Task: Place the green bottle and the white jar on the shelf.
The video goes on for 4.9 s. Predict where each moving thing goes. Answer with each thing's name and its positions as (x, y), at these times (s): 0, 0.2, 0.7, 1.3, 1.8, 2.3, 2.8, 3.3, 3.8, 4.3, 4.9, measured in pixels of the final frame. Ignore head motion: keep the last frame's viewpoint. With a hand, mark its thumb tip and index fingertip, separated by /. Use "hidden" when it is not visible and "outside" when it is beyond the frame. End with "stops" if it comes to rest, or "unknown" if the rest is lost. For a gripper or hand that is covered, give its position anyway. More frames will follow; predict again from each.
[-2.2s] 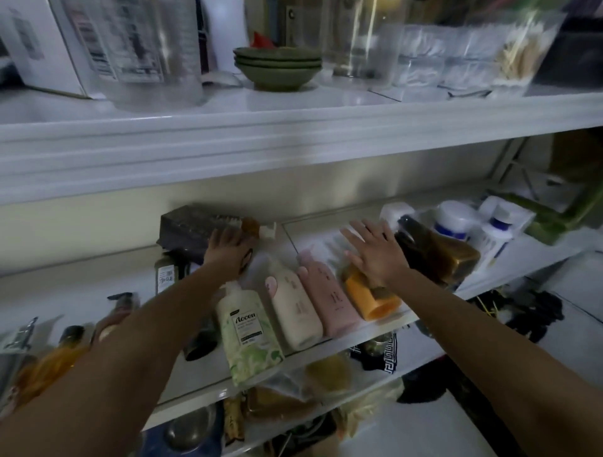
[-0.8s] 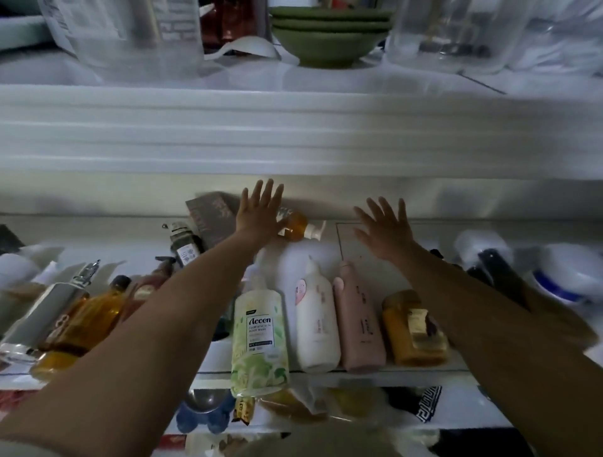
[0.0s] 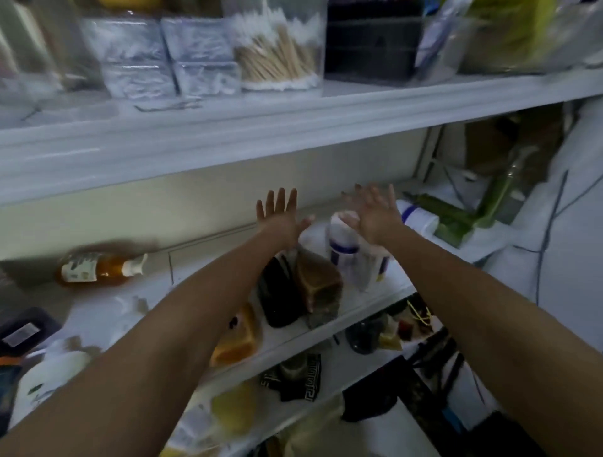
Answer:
green pump bottle: (445, 209) (445, 209) (445, 209) (445, 209) (445, 209) (445, 209) (446, 211) (445, 209) (456, 202) (478, 207) (476, 206)
left hand: (311, 216)/(294, 190) (364, 201)/(342, 178) (400, 188)/(372, 170) (408, 186)/(380, 169) (430, 182)/(405, 165) (428, 173)/(406, 163) (431, 194)/(411, 185) unknown
right hand: (341, 214)/(343, 191) (389, 202)/(392, 183) (378, 234)/(380, 217) (420, 254)/(434, 215) (454, 239)/(475, 212) (473, 214)/(477, 215) (477, 216)/(481, 218) (469, 224)/(478, 224) (479, 233)/(489, 224) (484, 241)/(486, 228) (480, 237)/(476, 224)

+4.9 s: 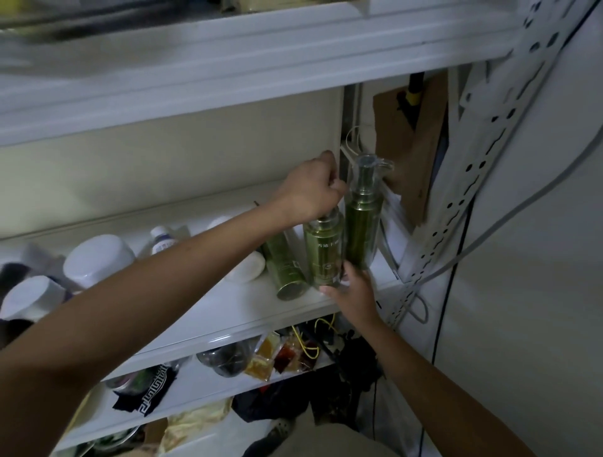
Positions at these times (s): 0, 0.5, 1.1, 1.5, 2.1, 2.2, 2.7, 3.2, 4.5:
green pump bottle: (363, 217) (363, 217) (365, 220) (375, 229) (382, 234) (384, 236) (381, 236) (377, 233) (381, 230)
left hand: (337, 179)/(334, 179) (354, 177)/(343, 168) (398, 182)/(391, 171) (392, 197)/(398, 194) (410, 197)/(415, 182) (419, 200)/(423, 185) (419, 199)/(408, 188) (354, 225)/(369, 187) (289, 273)/(274, 272)
right hand: (319, 288)/(332, 263) (334, 291)/(342, 273) (342, 266)/(369, 244) (352, 275)/(368, 247) (366, 280)/(386, 260) (369, 280)/(387, 261) (375, 285)/(388, 268) (357, 283)/(393, 259) (332, 302)/(329, 297)

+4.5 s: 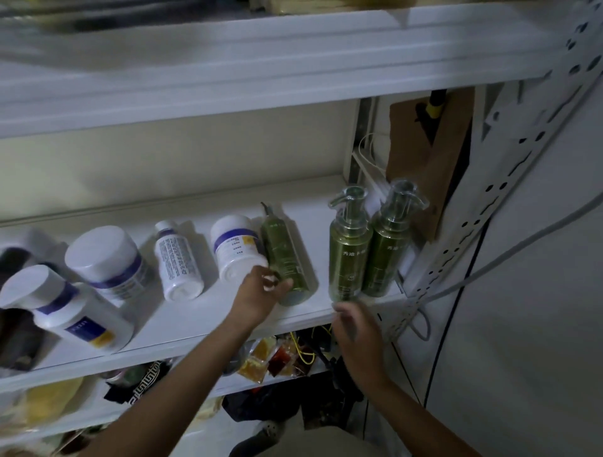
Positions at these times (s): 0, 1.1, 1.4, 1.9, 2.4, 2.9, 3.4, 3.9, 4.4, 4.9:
green pump bottle: (282, 254) (267, 252) (271, 257) (287, 261) (304, 256) (312, 255) stops
white jar with blue band: (238, 248) (238, 248) (238, 248) (238, 248) (238, 248) (238, 248) (238, 248) (227, 250) (218, 270) (245, 278)
left hand: (291, 278)/(276, 276) (289, 280)/(287, 268) (294, 302)/(282, 269) (300, 314)/(281, 277) (305, 305)/(297, 272) (308, 305)/(305, 272) (270, 288)/(267, 270) (240, 244)/(221, 248) (236, 296)/(223, 273) (261, 317)/(240, 277)
right hand: (333, 311)/(331, 305) (279, 311)/(295, 275) (277, 316)/(294, 284) (303, 317)/(306, 294) (318, 318)/(320, 290) (326, 323)/(325, 294) (321, 328)/(315, 323) (252, 298)/(259, 283) (244, 299)/(251, 286) (275, 323)/(279, 293)

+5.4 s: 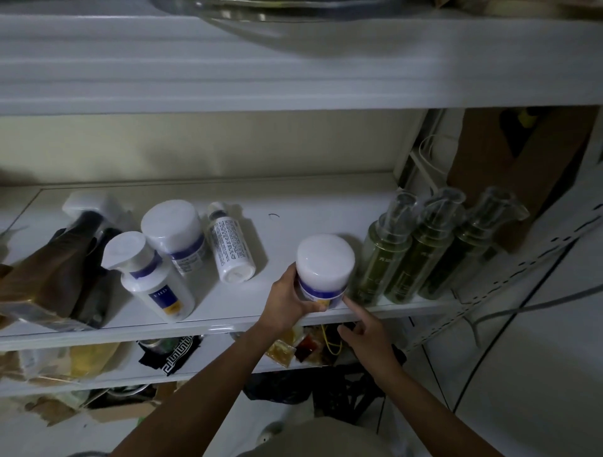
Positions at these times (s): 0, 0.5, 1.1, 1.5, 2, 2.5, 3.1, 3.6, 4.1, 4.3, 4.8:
white pump bottle with blue label: (230, 245) (230, 245) (230, 241) (254, 267) (262, 264) (271, 267) (277, 269) stops
white pump bottle with blue label: (152, 278) (152, 278) (152, 278) (152, 278) (152, 278) (152, 278) (152, 278) (152, 278) (152, 278) (152, 278) (195, 269)
left hand: (326, 309)/(308, 266) (304, 303)/(305, 267) (246, 259)/(210, 249) (223, 278)/(258, 280) (263, 317)/(252, 283) (278, 306)/(265, 275) (277, 309)/(269, 281) (280, 307)/(273, 277) (196, 335)/(179, 320) (185, 327)/(139, 296) (200, 323)/(185, 278)
right hand: (341, 326)/(343, 294) (340, 329)/(333, 311) (274, 308)/(264, 296) (262, 268)/(247, 282) (252, 295)/(259, 271) (288, 313)/(287, 282) (297, 318)/(289, 293) (300, 326)/(292, 302) (250, 338)/(233, 327) (197, 326)/(192, 288) (221, 330)/(227, 281)

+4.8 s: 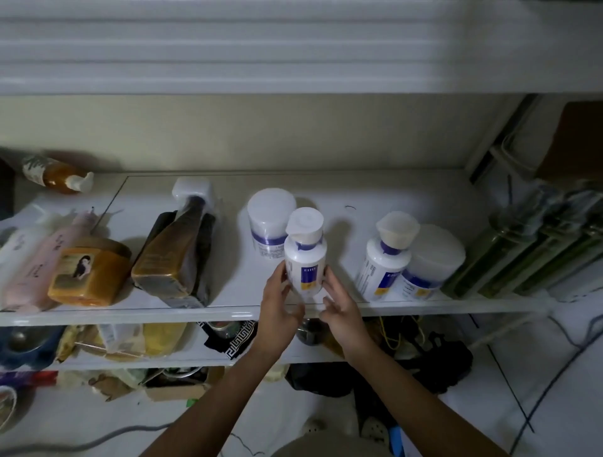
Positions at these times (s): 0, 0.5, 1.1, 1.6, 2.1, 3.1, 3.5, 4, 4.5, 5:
white pump bottle with blue label: (305, 254) (330, 256) (337, 258) stops
white jar with blue band: (271, 222) (271, 222) (271, 222) (271, 222) (271, 222) (275, 234) (273, 249) (279, 255) (280, 263) (289, 264)
left hand: (302, 307)/(290, 262) (327, 313)/(317, 263) (336, 310)/(327, 265) (333, 312)/(321, 264) (305, 309)/(296, 270) (247, 279)/(252, 239) (244, 292)/(252, 248) (242, 285)/(258, 255) (244, 287)/(259, 271) (255, 299)/(264, 274)
right hand: (322, 315)/(324, 268) (338, 324)/(344, 273) (347, 311)/(353, 278) (346, 310)/(352, 279) (331, 324)/(325, 302) (288, 264)/(296, 239) (278, 317)/(287, 281) (286, 324)/(297, 277) (298, 320)/(304, 278) (298, 329)/(310, 285)

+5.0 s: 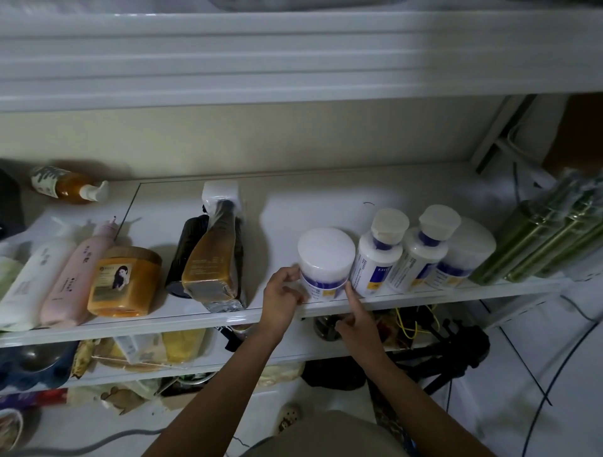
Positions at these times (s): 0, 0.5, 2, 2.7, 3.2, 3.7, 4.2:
amber bottle with square white cap: (213, 251) (213, 251) (250, 229) (281, 249) (285, 251) stops
left hand: (294, 298)/(299, 273) (298, 298)/(302, 274) (244, 288)/(238, 251) (279, 287)/(260, 250) (269, 311)/(265, 259) (283, 316)/(277, 266) (201, 279)/(206, 274)
right hand: (338, 324)/(345, 281) (337, 326)/(344, 284) (249, 288)/(252, 265) (279, 290)/(284, 263) (294, 316)/(297, 278) (302, 319)/(297, 289) (250, 298)/(246, 305)

